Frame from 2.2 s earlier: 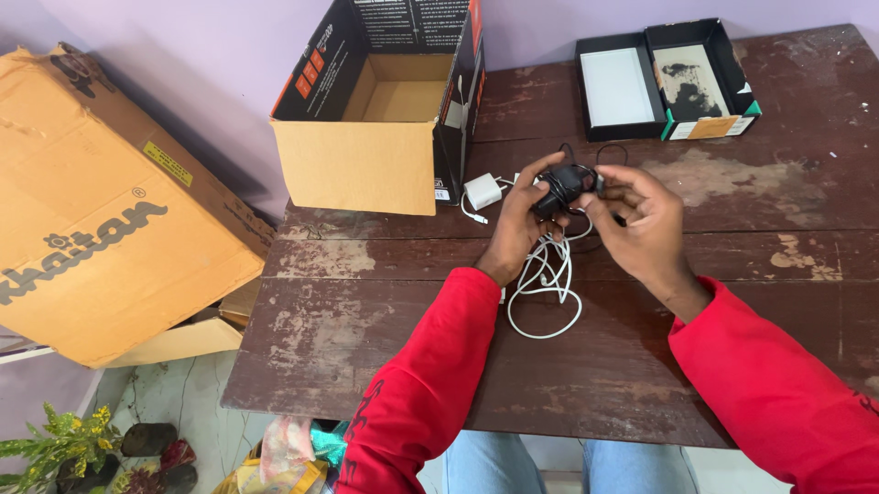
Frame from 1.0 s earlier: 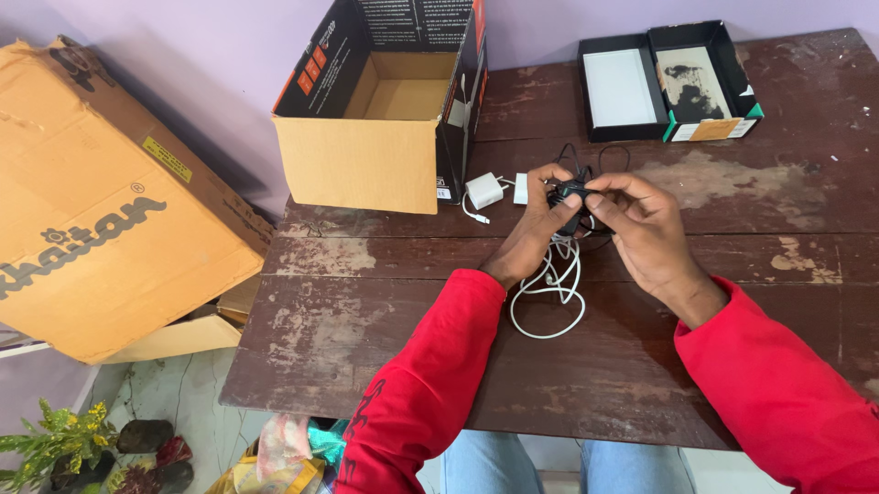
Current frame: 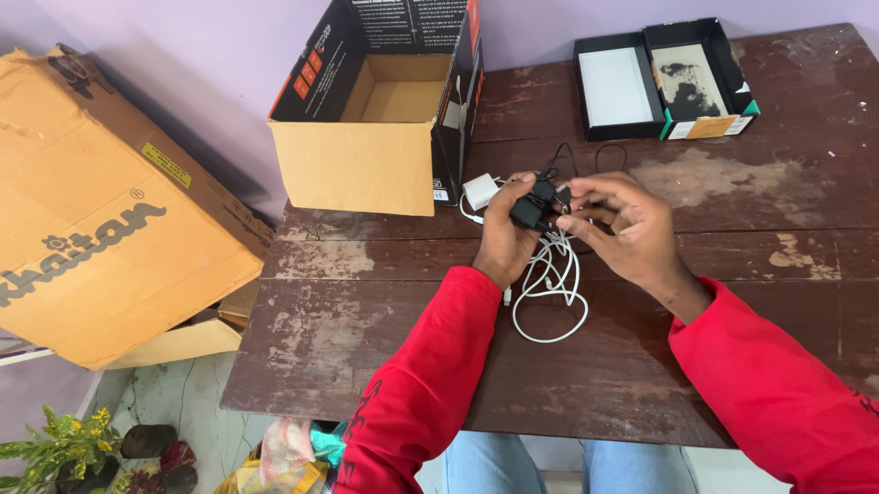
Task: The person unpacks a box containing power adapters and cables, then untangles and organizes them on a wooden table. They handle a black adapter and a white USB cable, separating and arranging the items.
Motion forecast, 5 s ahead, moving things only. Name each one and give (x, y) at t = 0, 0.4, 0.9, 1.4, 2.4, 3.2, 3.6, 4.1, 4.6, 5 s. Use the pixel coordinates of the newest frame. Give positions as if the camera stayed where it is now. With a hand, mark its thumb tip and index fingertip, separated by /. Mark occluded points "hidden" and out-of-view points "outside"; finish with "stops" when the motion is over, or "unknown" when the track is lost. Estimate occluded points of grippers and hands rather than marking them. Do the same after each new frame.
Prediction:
black adapter with wrapped cord: (534, 204) (527, 203) (538, 189) (545, 195) (560, 199) (563, 201) (559, 200) (555, 194) (556, 196) (547, 200)
left hand: (527, 178)/(541, 178) (512, 178)/(535, 176) (507, 166)/(536, 158) (521, 167)/(540, 170) (586, 216)/(563, 172) (585, 217)/(565, 171) (579, 218)/(570, 173) (576, 208)/(571, 161) (546, 180)/(565, 165) (543, 172)/(556, 158)
right hand: (567, 221)/(572, 185) (573, 214)/(567, 191) (580, 204)/(594, 154) (584, 200)/(596, 153) (587, 198)/(585, 181) (583, 200)/(577, 181) (573, 215)/(564, 198) (579, 208)/(579, 196) (586, 194)/(584, 181) (584, 205)/(583, 189)

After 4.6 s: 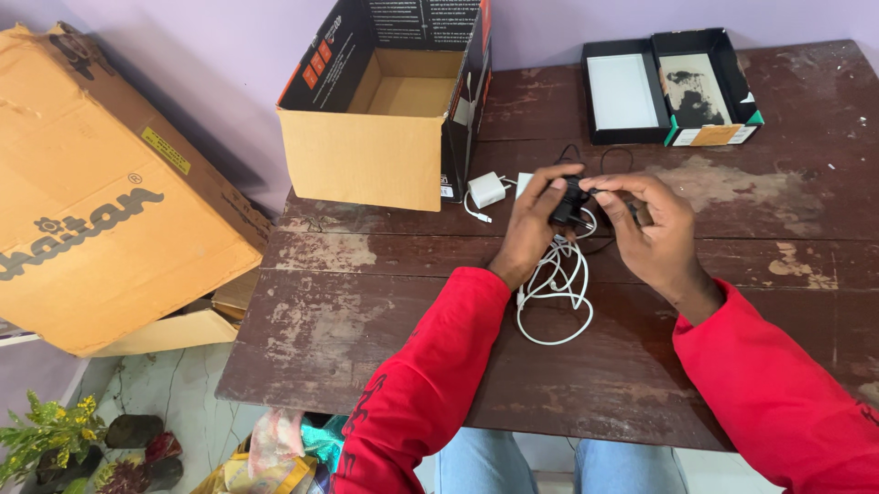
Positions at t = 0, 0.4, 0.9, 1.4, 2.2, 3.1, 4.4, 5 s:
black adapter with wrapped cord: (569, 200) (560, 204) (545, 207) (544, 195) (557, 195) (582, 185) stops
left hand: (559, 184)/(578, 170) (556, 176)/(569, 163) (563, 200)/(541, 180) (561, 196)/(553, 170) (536, 185)/(560, 162) (580, 195)/(574, 166) (590, 207)/(574, 161) (571, 193)/(574, 157)
right hand: (600, 199)/(598, 186) (598, 210)/(598, 194) (618, 188)/(615, 177) (641, 175)/(637, 165) (584, 217)/(577, 198) (593, 206)/(597, 181) (609, 191)/(614, 168) (589, 206)/(596, 173)

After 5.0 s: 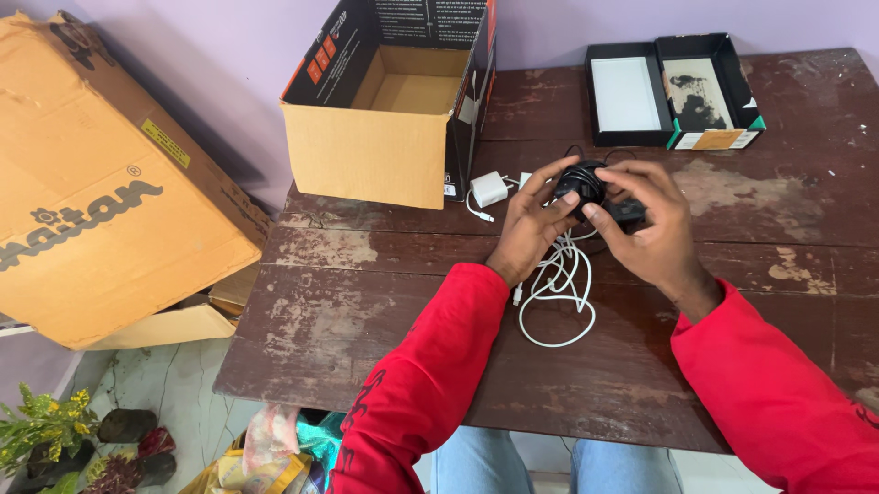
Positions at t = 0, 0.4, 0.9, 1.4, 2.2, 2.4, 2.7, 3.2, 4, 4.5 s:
black adapter with wrapped cord: (581, 184) (583, 188) (582, 192) (586, 189) (581, 188) (584, 185) (587, 185) (587, 191) (619, 221) (637, 253)
left hand: (572, 195)/(575, 158) (574, 198)/(576, 169) (578, 203)/(578, 175) (575, 196)/(578, 172) (581, 214)/(571, 164) (585, 210)/(575, 164) (577, 197)/(570, 166) (565, 186)/(568, 169) (524, 188)/(524, 172) (515, 191)/(515, 173)
right hand: (591, 207)/(598, 175) (586, 213)/(598, 182) (588, 213)/(597, 181) (586, 213)/(596, 173) (586, 221)/(598, 170) (588, 218)/(607, 166) (588, 217)/(608, 168) (588, 219)/(605, 173) (636, 241)/(631, 203) (662, 274)/(635, 243)

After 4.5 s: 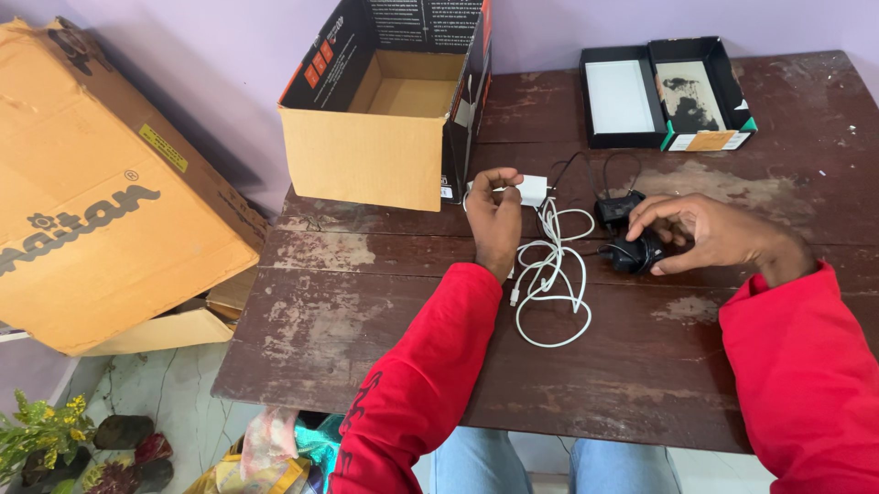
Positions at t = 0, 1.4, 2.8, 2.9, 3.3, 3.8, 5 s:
white USB cable: (552, 291) (727, 152) (614, 232) (626, 219) (584, 150) (523, 152) (587, 163)
left hand: (513, 192)/(512, 174) (563, 190)/(550, 216) (596, 242)/(582, 164) (587, 218)/(581, 194) (552, 179)/(562, 180) (518, 164)/(538, 167) (502, 160)/(519, 171)
right hand: (658, 274)/(631, 243) (772, 127)/(725, 156) (594, 226)/(595, 191) (610, 201)/(612, 181) (610, 223)/(616, 179) (642, 177)/(635, 164) (670, 154)/(692, 152)

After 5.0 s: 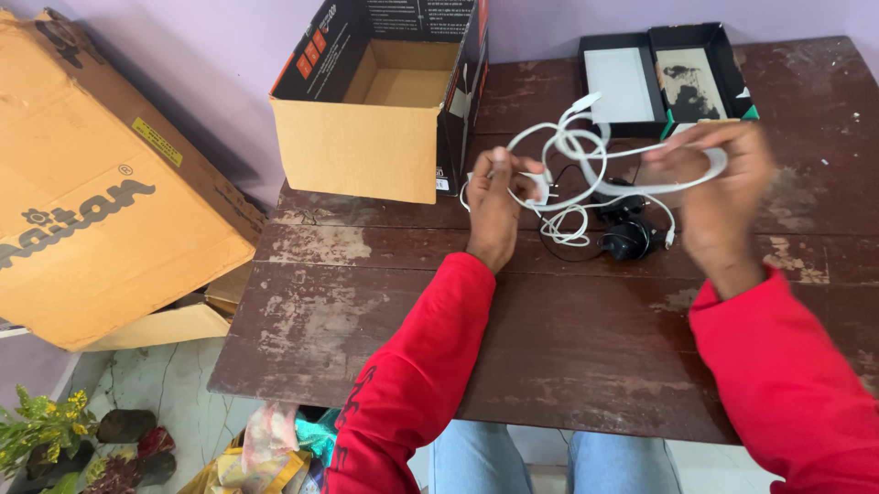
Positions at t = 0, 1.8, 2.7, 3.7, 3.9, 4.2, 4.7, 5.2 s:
white USB cable: (586, 152) (597, 171) (650, 156) (590, 200) (586, 185) (590, 186) (561, 232) (558, 240)
left hand: (500, 151)/(518, 161) (513, 150)/(540, 170) (495, 160)/(497, 153) (587, 221)/(587, 179) (574, 203)/(569, 166) (579, 203)/(578, 167) (543, 217)/(545, 207) (533, 220)/(536, 192)
right hand: (672, 142)/(695, 140) (649, 153)/(678, 127) outside (604, 193)/(612, 150) (618, 179)/(616, 147) (620, 179)/(618, 159) (630, 186)/(637, 179) (627, 203)/(640, 194)

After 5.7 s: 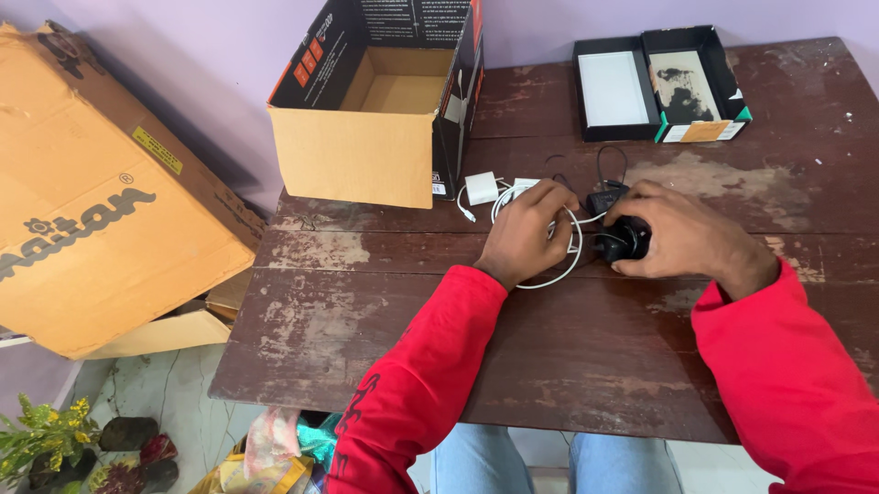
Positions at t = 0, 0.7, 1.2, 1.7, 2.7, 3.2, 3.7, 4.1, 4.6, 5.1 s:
black adapter with wrapped cord: (622, 240) (603, 198) (602, 198) (587, 181) (539, 152) (483, 140) (488, 141) (541, 152) (580, 180) (584, 184)
left hand: (560, 215)/(569, 207) (572, 196)/(576, 187) (580, 209)/(584, 179) (557, 187)/(570, 162) (510, 159)/(529, 152) (463, 154)/(478, 151) (468, 154)/(481, 142) (527, 171)/(521, 145) (572, 192)/(563, 165) (579, 203)/(572, 158)
right hand: (614, 271)/(611, 224) (629, 169)/(595, 192) (633, 166)/(594, 188) (591, 205)/(602, 147) (662, 151)/(639, 141) (717, 133)/(692, 133) (713, 134)/(685, 138) (642, 164)/(632, 156) (584, 220)/(599, 158) (597, 217)/(594, 166)

